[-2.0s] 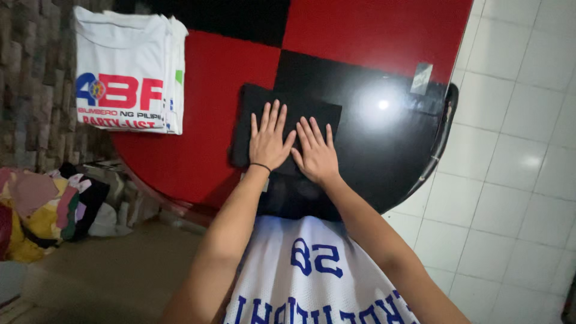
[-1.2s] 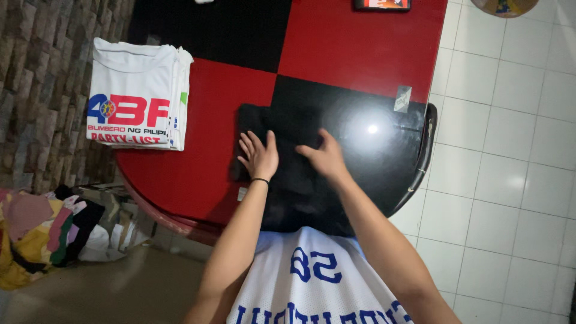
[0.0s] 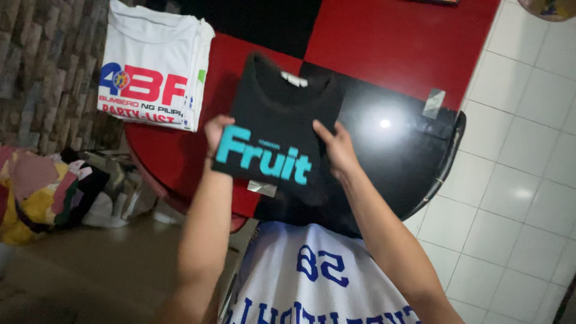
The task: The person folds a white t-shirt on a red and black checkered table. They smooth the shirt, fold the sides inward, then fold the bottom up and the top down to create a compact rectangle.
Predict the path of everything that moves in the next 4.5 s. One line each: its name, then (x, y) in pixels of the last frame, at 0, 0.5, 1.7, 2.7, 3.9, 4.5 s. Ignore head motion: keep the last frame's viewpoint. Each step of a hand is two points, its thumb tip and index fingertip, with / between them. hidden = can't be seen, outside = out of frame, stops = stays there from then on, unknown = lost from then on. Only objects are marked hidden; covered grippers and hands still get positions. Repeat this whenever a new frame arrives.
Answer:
black t-shirt with teal Fruit print: (277, 128) (262, 96) (258, 89) (272, 96) stops
white t-shirt with yellow print: hidden hidden hidden hidden outside (321, 162)
left hand: (226, 115)/(238, 120) (220, 137)/(221, 137) (246, 127)/(243, 131) (343, 48)/(341, 30) outside (297, 161)/(290, 142)
right hand: (315, 123)/(314, 118) (291, 130)/(295, 125) (323, 153)/(321, 146) (358, 72)/(360, 59) (345, 120)/(361, 80) (351, 177)/(349, 170)

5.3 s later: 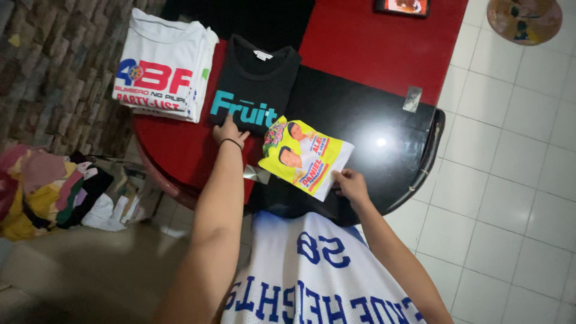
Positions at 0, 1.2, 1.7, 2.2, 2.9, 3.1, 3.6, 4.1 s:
black t-shirt with teal Fruit print: (254, 88) (242, 86) stops
white t-shirt with yellow print: (306, 159) (333, 165) (333, 117) (327, 124) (339, 117) (342, 118) (334, 115) (341, 93)
left hand: (230, 112)/(223, 119) (295, 155)/(292, 162) (298, 148)/(291, 121) (267, 153)/(262, 155) (293, 142)/(288, 133) (277, 160)/(260, 150) (227, 135)/(219, 146) (210, 48)/(207, 34)
right hand: (334, 172)/(334, 176) (381, 162)/(380, 161) (364, 151)/(388, 139) (425, 167)/(424, 167) (415, 166)/(413, 154) (400, 171)/(403, 153) (421, 160)/(422, 161) (490, 124)/(478, 117)

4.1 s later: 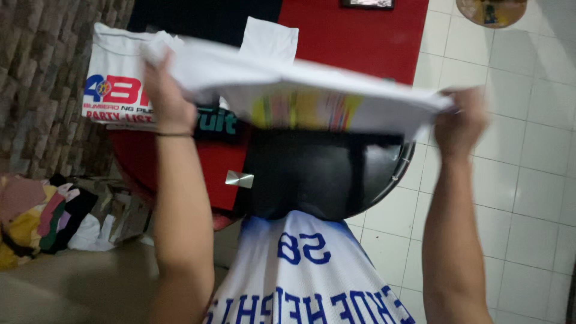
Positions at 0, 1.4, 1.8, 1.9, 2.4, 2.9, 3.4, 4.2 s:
white t-shirt with yellow print: (306, 90) (300, 72) (245, 93) (258, 105) (280, 50) (288, 80) (289, 102) (289, 107)
left hand: (166, 58)/(164, 45) (57, 80)/(53, 52) (103, 181)/(111, 167) (163, 184)/(170, 184) (129, 56)/(90, 30) (121, 176)/(137, 163) (182, 202)/(188, 199) (232, 219)/(236, 220)
right hand: (458, 106)/(446, 99) (465, 79)/(463, 64) (468, 141)/(469, 140) (419, 162)/(417, 156) (458, 1)/(450, 11) (425, 145)/(423, 137) (387, 183)/(387, 177) (388, 188)/(391, 184)

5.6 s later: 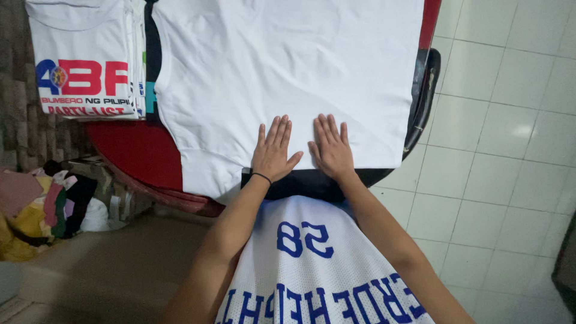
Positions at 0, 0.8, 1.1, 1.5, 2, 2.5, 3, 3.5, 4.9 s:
left hand: (302, 153)/(288, 121) (281, 138)/(262, 111) (212, 150)/(182, 136) (198, 163)/(170, 151) (250, 143)/(236, 116) (276, 134)/(263, 104) (295, 115)/(285, 83) (296, 102)/(297, 81) (263, 152)/(250, 126)
right hand: (314, 144)/(321, 120) (298, 144)/(304, 116) (307, 144)/(314, 118) (354, 144)/(376, 127) (305, 136)/(311, 112) (359, 118)/(379, 98) (309, 104)/(314, 81) (313, 94)/(318, 70) (328, 142)/(341, 120)

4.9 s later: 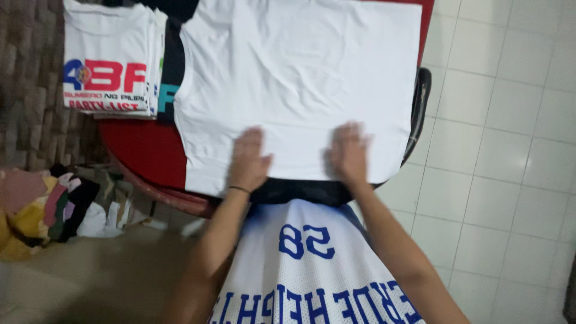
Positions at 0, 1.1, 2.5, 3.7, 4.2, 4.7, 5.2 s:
left hand: (270, 157)/(259, 132) (276, 163)/(263, 136) (228, 178)/(200, 163) (294, 111)/(284, 83) (298, 93)/(289, 66) (299, 92)/(286, 65) (293, 156)/(289, 130)
right hand: (332, 149)/(344, 128) (317, 163)/(326, 138) (347, 165)/(363, 145) (305, 108)/(306, 87) (319, 84)/(326, 61) (387, 65)/(409, 49) (304, 151)/(310, 128)

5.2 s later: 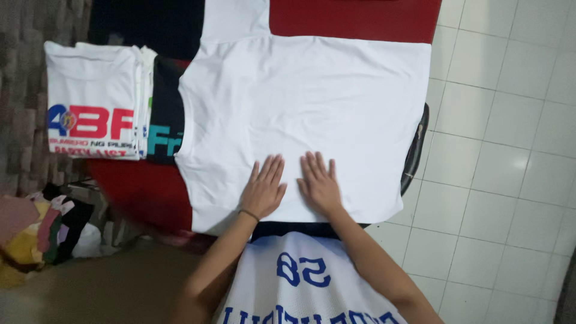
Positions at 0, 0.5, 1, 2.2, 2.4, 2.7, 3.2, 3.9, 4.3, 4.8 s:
white t-shirt with yellow print: (301, 128) (301, 128) (301, 128) (292, 125) (293, 126) (293, 128) (298, 113) (303, 104) (299, 102) (295, 98)
left hand: (286, 186)/(282, 160) (266, 186)/(251, 160) (218, 192)/(195, 174) (195, 229)/(198, 227) (182, 224)/(191, 216) (172, 233)/(182, 228) (141, 136)/(155, 129) (179, 146)/(171, 146) (145, 145)/(129, 144) (141, 123)/(140, 127)
right hand: (297, 180)/(303, 156) (355, 177)/(376, 158) (327, 189)/(338, 167) (383, 206)/(383, 199) (388, 207)/(388, 202) (398, 214)/(400, 208) (430, 146)/(434, 135) (432, 128)/(425, 131) (476, 135)/(477, 135) (473, 143)/(471, 137)

